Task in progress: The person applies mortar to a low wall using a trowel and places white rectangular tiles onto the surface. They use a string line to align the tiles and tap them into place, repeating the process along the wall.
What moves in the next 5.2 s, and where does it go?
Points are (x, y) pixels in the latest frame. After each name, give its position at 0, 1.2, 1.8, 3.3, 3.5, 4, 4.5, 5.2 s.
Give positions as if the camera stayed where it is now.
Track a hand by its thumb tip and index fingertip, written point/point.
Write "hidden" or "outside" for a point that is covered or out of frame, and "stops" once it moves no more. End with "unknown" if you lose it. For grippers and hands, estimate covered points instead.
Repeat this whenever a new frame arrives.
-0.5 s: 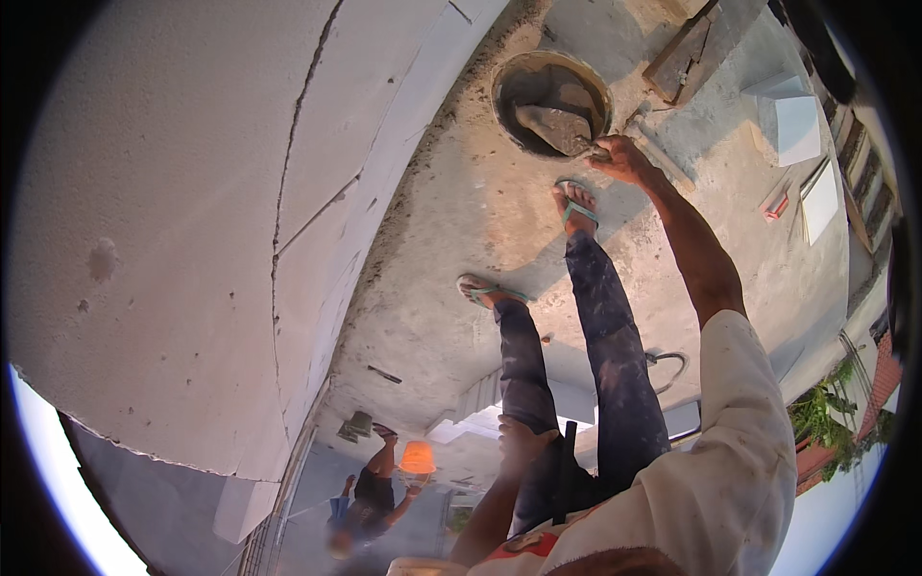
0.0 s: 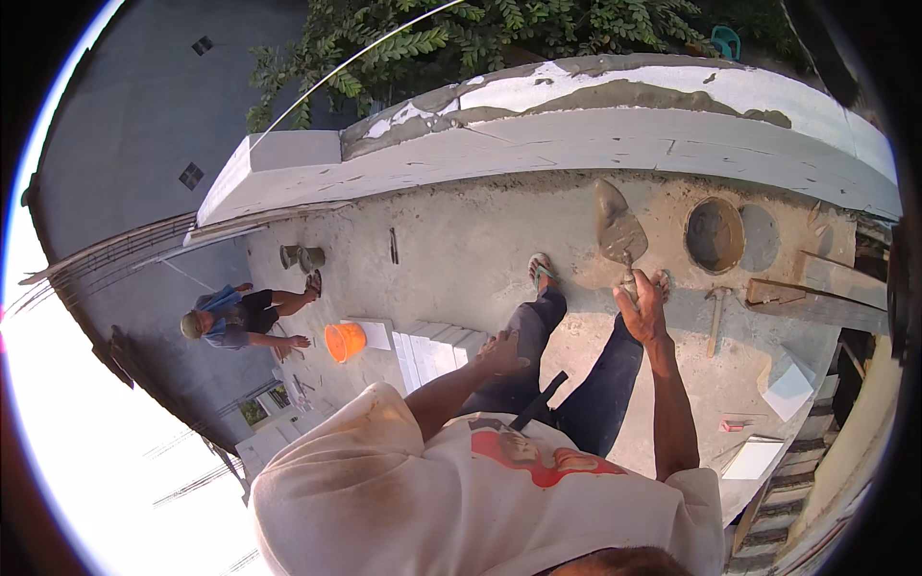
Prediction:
metal trowel with wooden handle: (622, 239) (316, 197) (406, 226) hidden hidden hidden hidden hidden
left hand: (526, 364)/(511, 330) (467, 363)/(468, 348) (482, 343)/(483, 341) (572, 445)/(575, 440) (592, 465)/(595, 460) (602, 455)/(606, 452) (575, 450)/(577, 450) (555, 472)/(552, 463)
right hand: (618, 291)/(625, 278) (305, 240)/(322, 226) (411, 276)/(421, 247) (631, 348)/(627, 327) (613, 327)/(607, 305) (380, 446)/(363, 435) (293, 459)/(288, 455) (537, 352)/(542, 338)

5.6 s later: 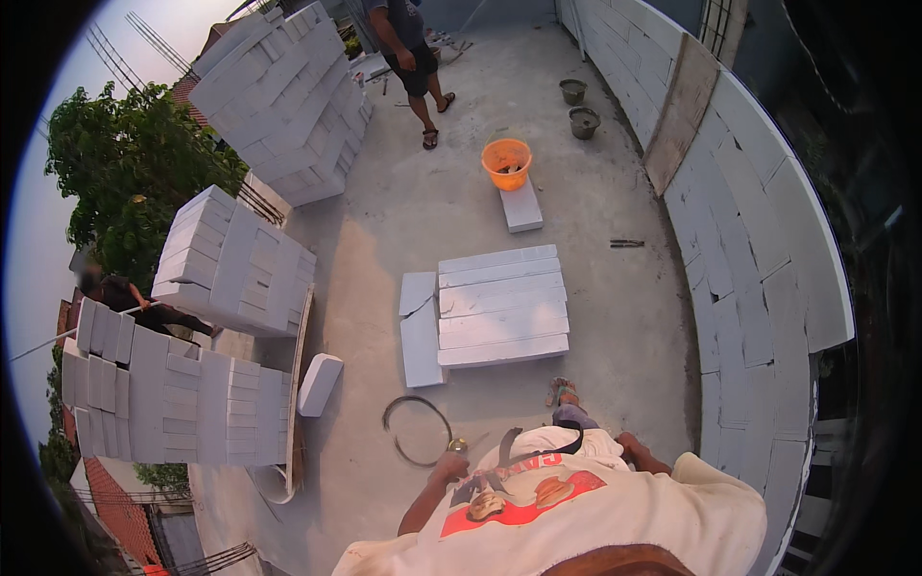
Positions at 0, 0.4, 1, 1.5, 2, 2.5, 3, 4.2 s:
white rectangular block: (503, 353) (503, 353) (503, 355) (503, 367) (574, 390) (653, 507) outside (757, 536)
left hand: (467, 473)/(466, 472) (547, 472)/(521, 471) (565, 478)/(542, 485) (561, 476)/(538, 483) (536, 467)/(516, 463) (453, 503)/(446, 501) (572, 506)/(569, 491) (766, 511)/(793, 507)
right hand: (610, 456)/(614, 449) (582, 373)/(576, 361) (507, 359)/(508, 333) (526, 364)/(515, 354) (576, 404)/(574, 374) (648, 543)/(675, 524) outside outside/(772, 565)

